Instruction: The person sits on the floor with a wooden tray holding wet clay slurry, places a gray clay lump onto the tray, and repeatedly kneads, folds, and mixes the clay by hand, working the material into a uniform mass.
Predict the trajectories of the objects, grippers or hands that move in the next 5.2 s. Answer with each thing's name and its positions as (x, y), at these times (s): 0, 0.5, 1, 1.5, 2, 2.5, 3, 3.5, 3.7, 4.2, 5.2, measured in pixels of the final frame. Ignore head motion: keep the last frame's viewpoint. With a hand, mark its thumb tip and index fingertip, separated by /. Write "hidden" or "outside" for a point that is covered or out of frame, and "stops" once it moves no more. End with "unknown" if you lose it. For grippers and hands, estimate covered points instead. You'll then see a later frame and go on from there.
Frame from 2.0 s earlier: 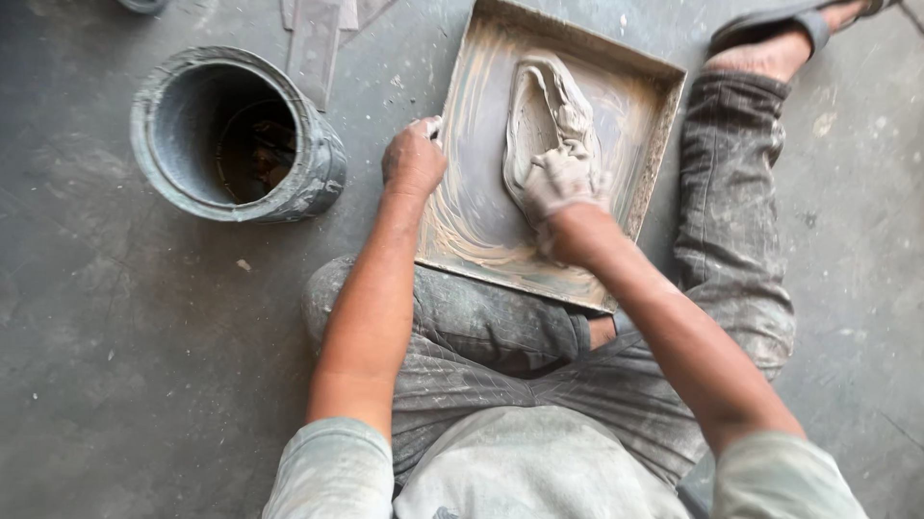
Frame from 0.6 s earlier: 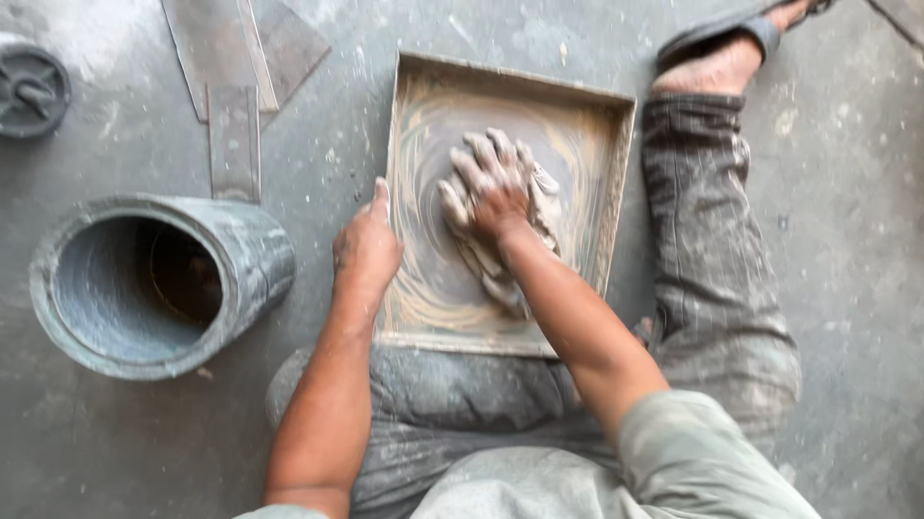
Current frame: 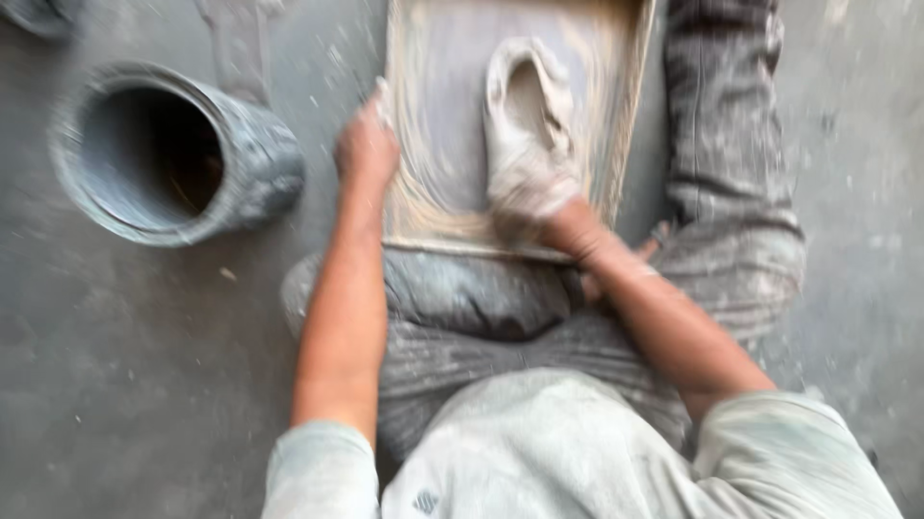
gray clay lump: (528, 133) (510, 123) (527, 124) (500, 125) (530, 122) (504, 112) (519, 122) (493, 126) (488, 122) (508, 128) (511, 130)
left hand: (383, 126)/(379, 90) (382, 136)/(382, 109) (388, 117)/(383, 97) (391, 136)/(389, 114) (388, 113)/(386, 98) (389, 123)/(383, 112) (393, 106)/(385, 99) (392, 113)/(387, 105) (391, 127)/(388, 118) (389, 104)/(383, 90) (386, 110)/(381, 97)
right hand: (513, 204)/(495, 194) (447, 64)/(459, 17) (548, 194)/(559, 156) (416, 63)/(421, 28) (537, 208)/(524, 188) (409, 60)/(406, 30) (564, 54)/(567, 37) (482, 158)/(481, 132) (437, 38)/(436, 8) (468, 214)/(450, 201) (458, 200)/(443, 189)

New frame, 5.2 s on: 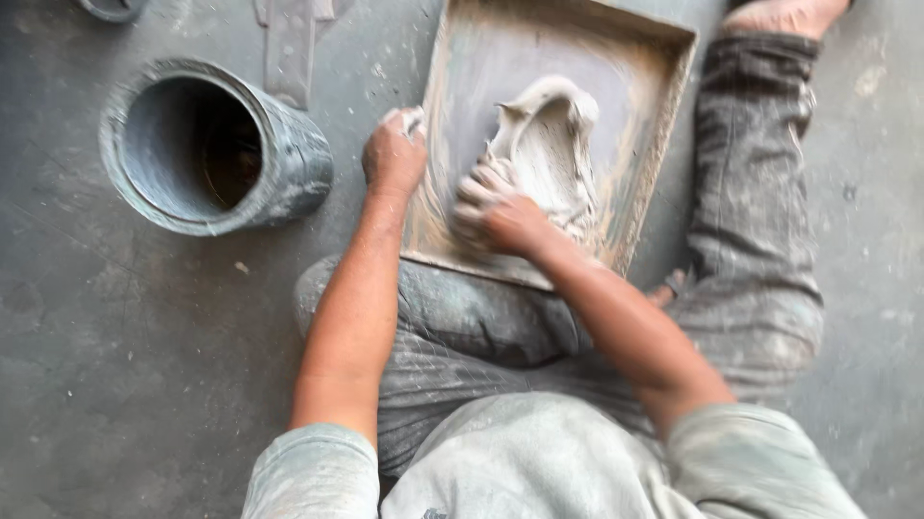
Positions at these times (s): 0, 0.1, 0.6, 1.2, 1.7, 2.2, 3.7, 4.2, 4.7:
gray clay lump: (540, 161) (549, 167) (548, 117) (566, 163) (560, 124) (538, 157) (511, 150) stops
left hand: (421, 127)/(418, 115) (421, 126)/(418, 114) (422, 138)/(417, 137) (424, 112)/(418, 110) (422, 129)/(415, 129) (425, 121)/(416, 121) unknown
right hand: (479, 223)/(466, 210) (527, 244)/(512, 230) (492, 99)/(512, 61) (565, 238)/(551, 220) (447, 130)/(471, 64) (572, 116)/(577, 110) (539, 251)/(547, 227) (563, 208)/(563, 201) (566, 242)/(569, 237)

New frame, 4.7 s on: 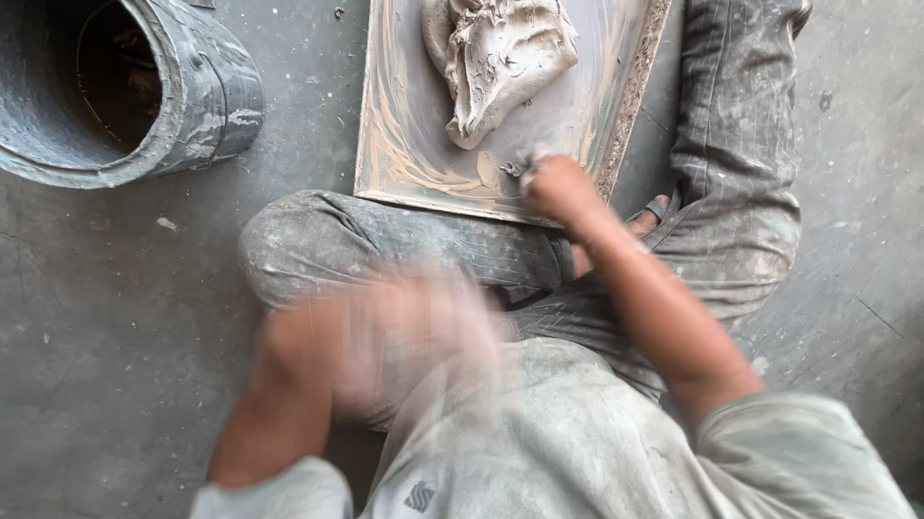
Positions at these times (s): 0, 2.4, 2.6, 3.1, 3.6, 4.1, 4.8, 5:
gray clay lump: (498, 58) (498, 58) (498, 58) (498, 58) outside (539, 94) (488, 26) (480, 26)
left hand: (450, 366)/(465, 339) (378, 44)/(358, 48) (375, 49)/(367, 34) (367, 57)/(365, 40) (360, 64)/(355, 45) (374, 58)/(367, 24) (380, 85)/(373, 44) (376, 73)/(372, 37)
right hand: (538, 168)/(540, 162) (481, 81)/(492, 82) (498, 95)/(492, 67) (448, 204)/(403, 194) (416, 17)/outside (528, 156)/(513, 107) outside outside

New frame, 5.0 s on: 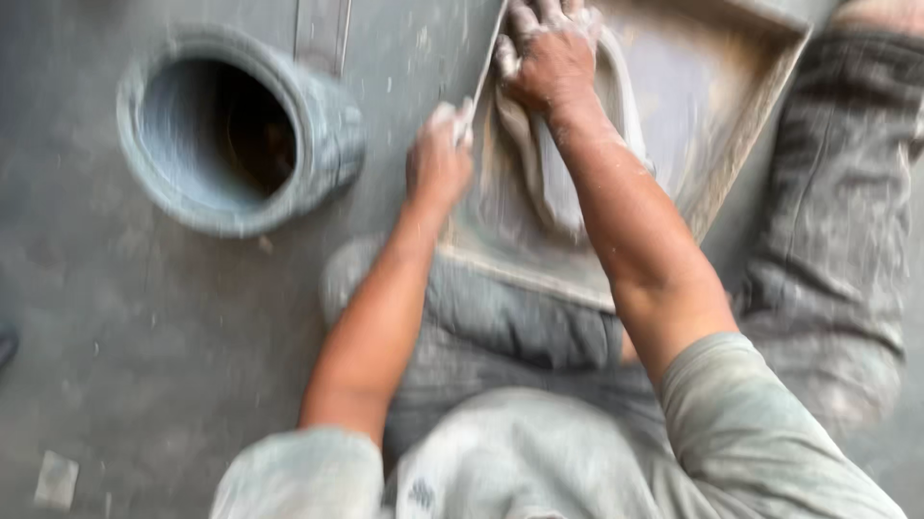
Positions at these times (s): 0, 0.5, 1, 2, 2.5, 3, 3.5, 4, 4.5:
gray clay lump: (566, 123) (613, 190) (580, 116) (604, 101) (606, 172) (621, 138) (700, 175) (640, 161) (624, 119)
left hand: (465, 134)/(468, 104) (470, 101)/(469, 89) (448, 96)/(465, 103) (468, 106)/(465, 104) (472, 104)/(469, 99) (449, 77)/(456, 87) (473, 84)/(458, 81) (475, 96)/(466, 96) (467, 109)/(463, 115)
right hand: (503, 62)/(511, 18) (657, 220)/(664, 189) (499, 51)/(509, 9) (538, 24)/outside (573, 181)/(584, 143) (496, 140)/(497, 93) (630, 162)/(645, 125) (569, 89)/(586, 50) (539, 97)/(555, 59)

